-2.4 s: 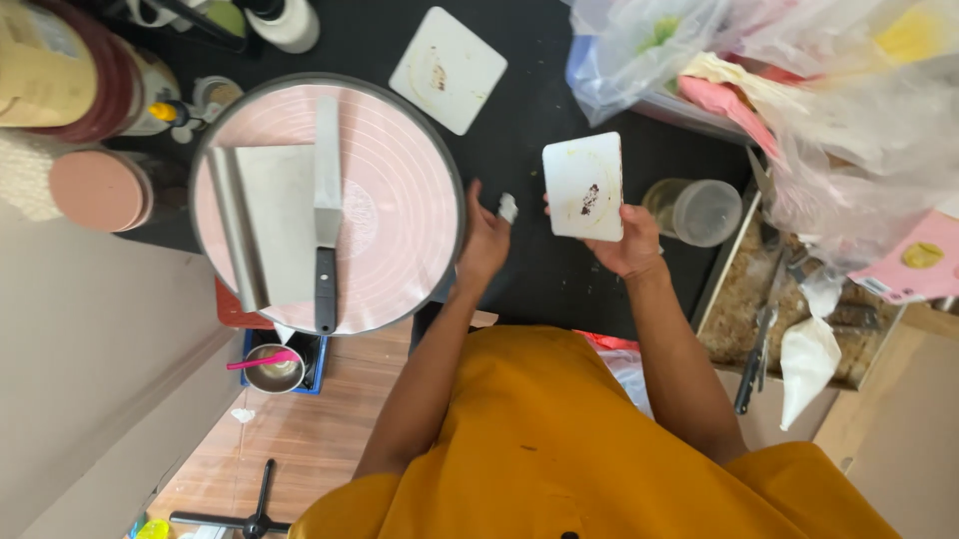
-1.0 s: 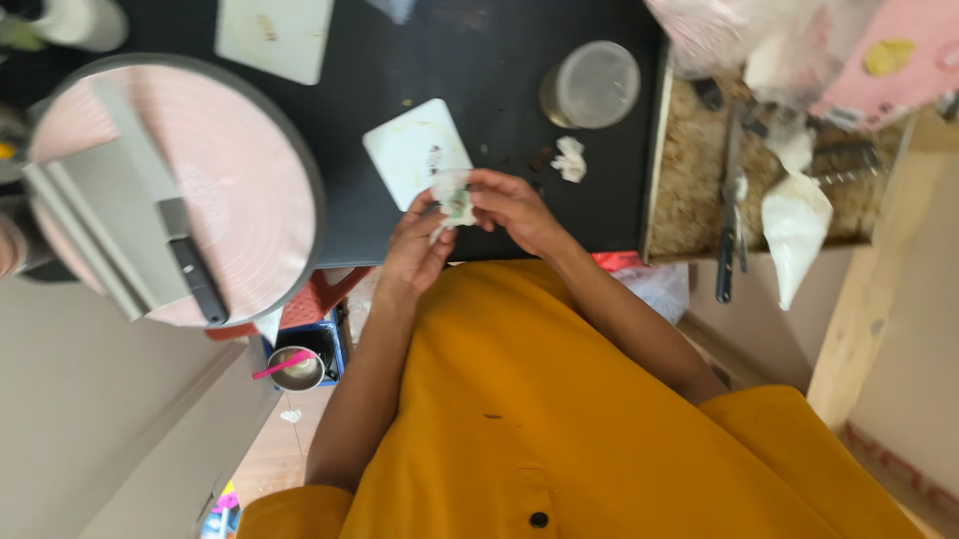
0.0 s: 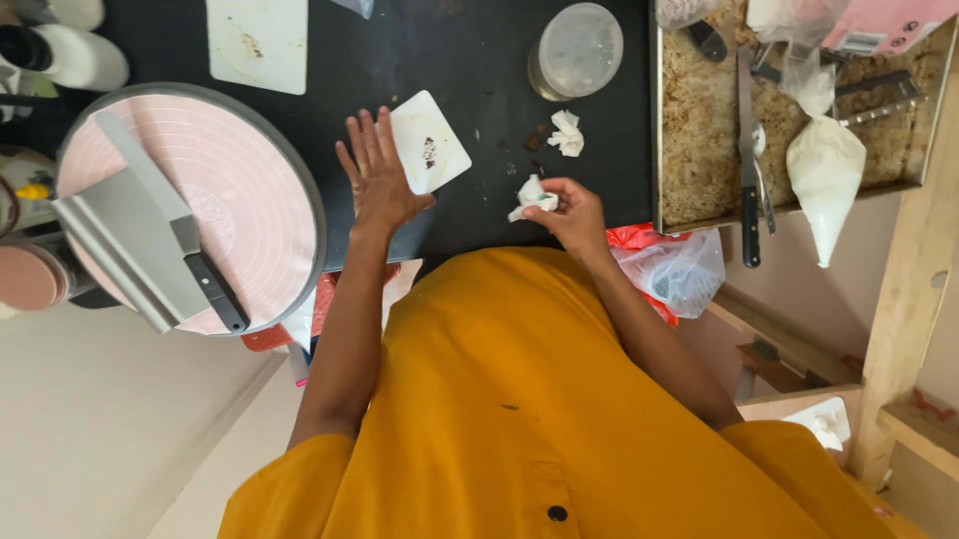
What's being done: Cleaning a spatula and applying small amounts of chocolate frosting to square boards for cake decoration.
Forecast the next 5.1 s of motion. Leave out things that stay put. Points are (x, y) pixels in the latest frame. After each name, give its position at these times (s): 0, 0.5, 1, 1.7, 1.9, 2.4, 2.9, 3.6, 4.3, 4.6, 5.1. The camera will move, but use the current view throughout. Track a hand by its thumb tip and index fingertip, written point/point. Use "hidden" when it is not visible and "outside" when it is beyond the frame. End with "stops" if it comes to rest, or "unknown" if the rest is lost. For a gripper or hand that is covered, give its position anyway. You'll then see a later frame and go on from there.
white square cake board: (427, 142) (459, 156) (474, 183) (412, 205) (376, 206) (361, 207) (375, 192) (420, 153) (416, 144) (410, 141) (438, 143)
crumpled white tissue: (532, 198) (512, 172) (532, 164) (484, 166) (488, 180) (446, 206) stops
small black-handled offset spatula: (706, 40) (706, 40) (706, 40) (706, 40) (706, 40) (706, 40) (685, 56) (715, 111) (441, 188) (438, 183) (426, 174)
left hand: (434, 198)/(376, 110) (474, 210)/(401, 128) (412, 176)/(427, 165) (353, 210)/(436, 177) (318, 215)/(394, 171) (289, 225)/(374, 164) (303, 200)/(386, 147) (350, 159)/(435, 111) (362, 156)/(423, 101) (347, 153)/(418, 102) (383, 146)/(449, 114)
right hand: (526, 211)/(532, 189) (506, 173)/(507, 158) (529, 164)/(526, 152) (495, 173)/(488, 149) (494, 180)/(485, 159) (698, 98)/(703, 67) (670, 61)/(683, 53) (710, 131)/(724, 99) (488, 213)/(484, 176) (491, 210)/(481, 176) (484, 194)/(477, 155)

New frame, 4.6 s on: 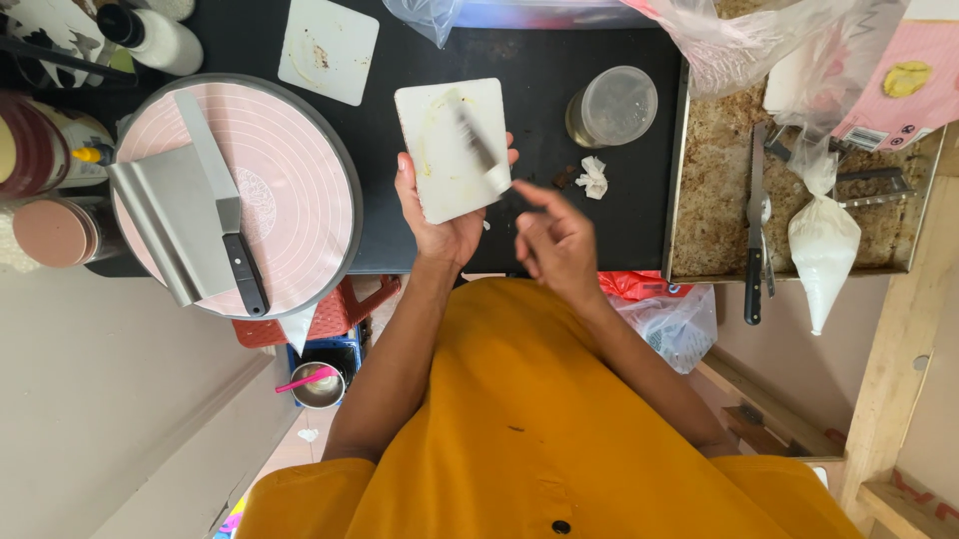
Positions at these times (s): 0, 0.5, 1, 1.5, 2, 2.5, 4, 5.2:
white square cake board: (453, 148) (479, 152) (472, 131) (465, 112) (461, 115) (463, 135) (527, 115) (527, 115)
white square cake board: (328, 51) (328, 51) (328, 51) (328, 51) (328, 51) (328, 51) (479, 147) (465, 179)
small black-handled offset spatula: (496, 177) (487, 167) (517, 155) (499, 175) (532, 150) (487, 176) (715, 173) (623, 152)
left hand: (394, 154)/(462, 114) (428, 151)/(489, 127) (417, 137)/(477, 111) (418, 123)/(467, 90) (421, 128)/(461, 96) (408, 143)/(456, 120) (482, 199)/(398, 100) (388, 188)/(453, 111)
right hand: (520, 219)/(512, 187) (515, 203)/(511, 167) (530, 200)/(525, 166) (510, 218)/(504, 184) (538, 192)/(533, 162) (511, 215)/(495, 189) (598, 212)/(597, 215) (560, 197)/(570, 200)

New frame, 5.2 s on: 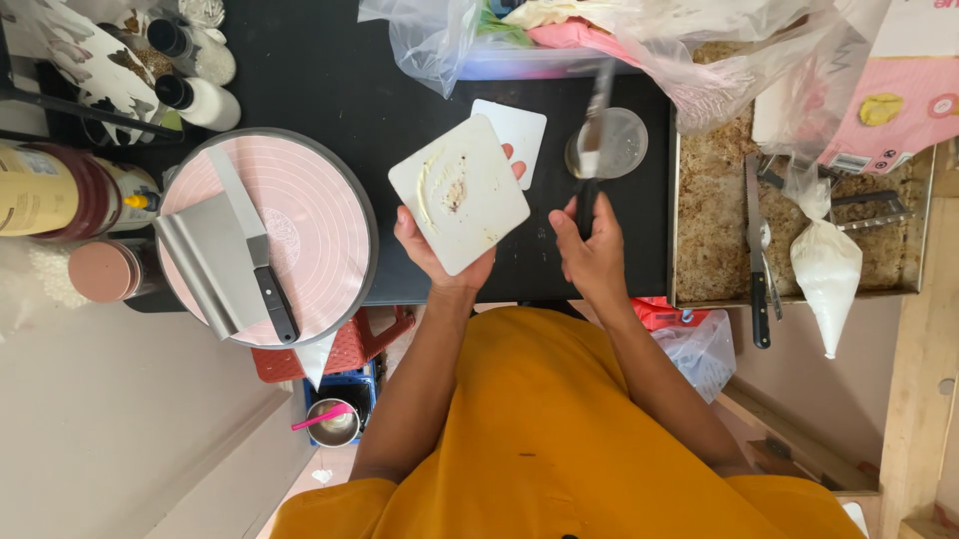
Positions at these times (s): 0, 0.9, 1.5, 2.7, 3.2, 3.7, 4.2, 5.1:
white square cake board: (458, 193) (478, 177) (467, 167) (455, 151) (457, 169) (470, 176) (425, 170) (368, 141)
small black-handled offset spatula: (589, 162) (494, 206) (501, 198) (498, 220) (498, 205) (518, 189) (469, 236) (806, 236)
left hand: (394, 205)/(454, 136) (430, 176)/(480, 133) (388, 170)/(483, 125) (422, 166)/(459, 116) (416, 182)/(459, 119) (431, 186)/(480, 131) (397, 182)/(434, 137) (727, 173)/(742, 133)
right hand: (557, 211)/(567, 214) (511, 244)/(516, 223) (527, 244)/(518, 232) (525, 261)/(530, 240) (528, 239)/(529, 212) (534, 227)/(536, 199) (512, 264)/(501, 245) (806, 256)/(782, 233)

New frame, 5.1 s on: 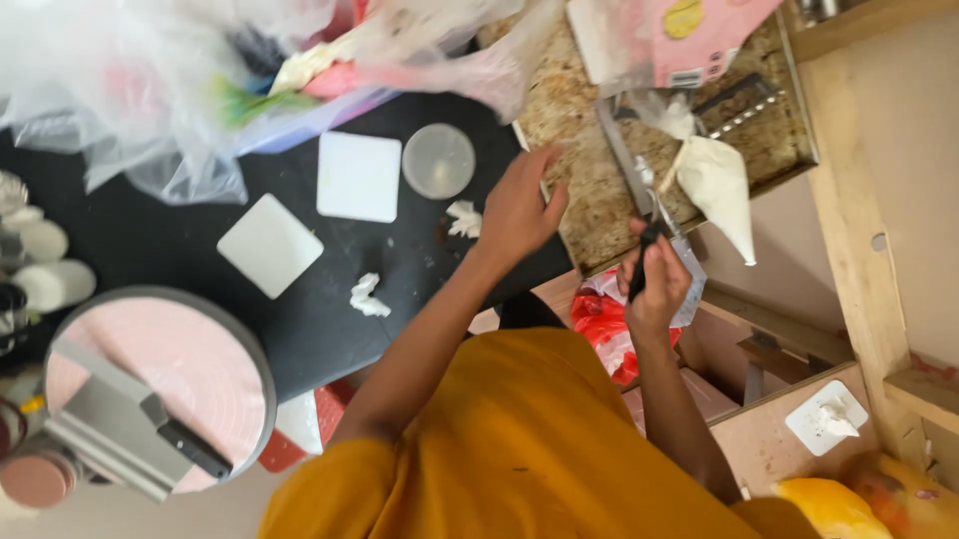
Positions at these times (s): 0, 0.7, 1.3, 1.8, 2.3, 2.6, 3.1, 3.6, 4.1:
white square cake board: hidden hidden (571, 111) (486, 267) (488, 263) (488, 260) (412, 255) (411, 289) (396, 312)
small black-handled offset spatula: (652, 225) (739, 259) (726, 252) (571, 251) (568, 270) (553, 285) (552, 268) (511, 228) (472, 232)
left hand: (561, 186)/(557, 147) (589, 66)/(563, 12) (575, 167)/(540, 87) (499, 317)/(458, 267) (494, 310)/(464, 263) (493, 301)/(467, 257) (368, 290)/(430, 276) (342, 321)/(426, 287) (329, 305)/(411, 272)
right hand: (654, 246)/(633, 225) (732, 289)/(721, 268) (719, 278)/(702, 260) (582, 278)/(568, 277) (552, 297)/(551, 273) (539, 311)/(535, 289) (537, 297)/(533, 286) (506, 271)/(491, 239) (472, 272)/(460, 259)

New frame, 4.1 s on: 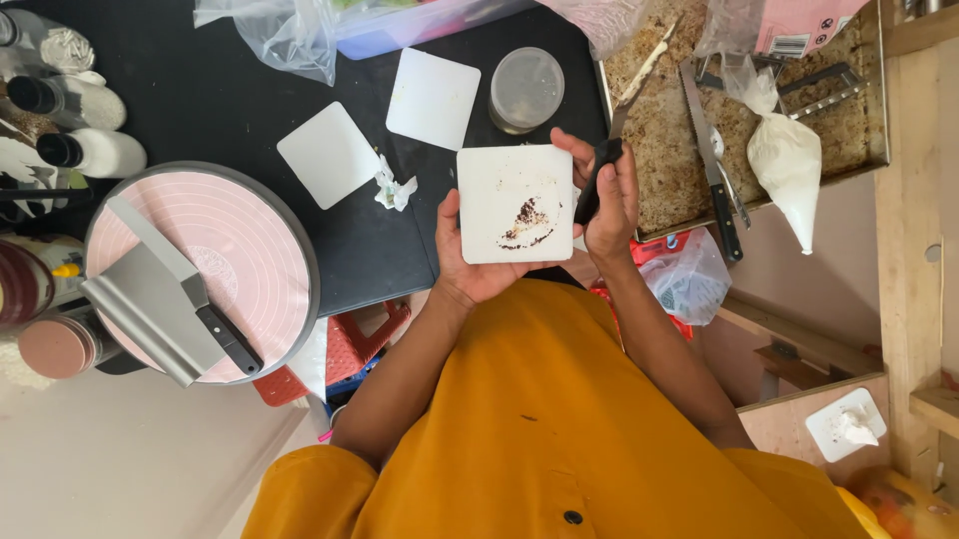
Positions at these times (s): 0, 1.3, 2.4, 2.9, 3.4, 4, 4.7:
white square cake board: (515, 204) (477, 142) (458, 131) (441, 149) (433, 154) (400, 211) (369, 297)
white square cake board: (606, 196) (606, 196) (606, 196) (606, 196) (606, 196) (606, 196) (565, 179)
small black-handled offset spatula: (617, 123) (547, 161) (496, 189) (513, 154) (481, 194) (606, 186) (651, 202)
left hand: (452, 186)/(531, 169) (420, 160)/(475, 129) (416, 151)/(459, 105) (397, 171)/(441, 134) (397, 173)/(443, 129) (342, 230)/(384, 187) (481, 269)/(448, 222)
right hand: (610, 166)/(592, 155) (564, 197)/(565, 188) (520, 221)/(517, 218) (534, 189)/(528, 190) (505, 224)/(510, 212) (595, 220)/(598, 222) (596, 242)/(618, 245)

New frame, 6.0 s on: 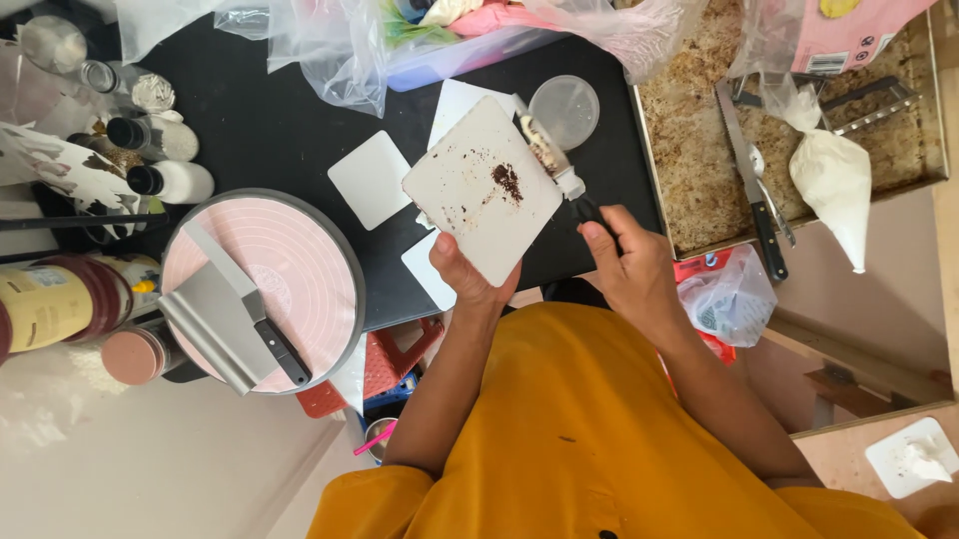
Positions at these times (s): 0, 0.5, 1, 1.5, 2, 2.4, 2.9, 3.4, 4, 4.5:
white square cake board: (482, 190) (496, 182) (491, 186) (496, 188) (498, 189) (489, 183) (490, 184) (488, 178) (474, 179) (461, 165)
small black-handled offset spatula: (569, 183) (542, 207) (567, 185) (543, 201) (536, 205) (505, 226) (568, 184) (512, 226) (545, 213) (775, 204)
left hand: (442, 238)/(472, 171) (450, 195)/(501, 141) (434, 206)/(474, 164) (438, 202)/(496, 143) (442, 193)/(505, 140) (441, 177)/(493, 138) (425, 196)/(474, 154) (423, 193)/(480, 135) (418, 193)/(459, 125) (391, 183)/(432, 118)
right hand: (587, 222)/(591, 218) (562, 239)/(573, 241) (587, 222)/(581, 228) (561, 242)/(556, 241) (555, 241)/(554, 236) (534, 260)/(540, 246) (589, 220)/(580, 220) (539, 261)/(543, 254) (569, 250)/(569, 239) (783, 321)/(732, 366)

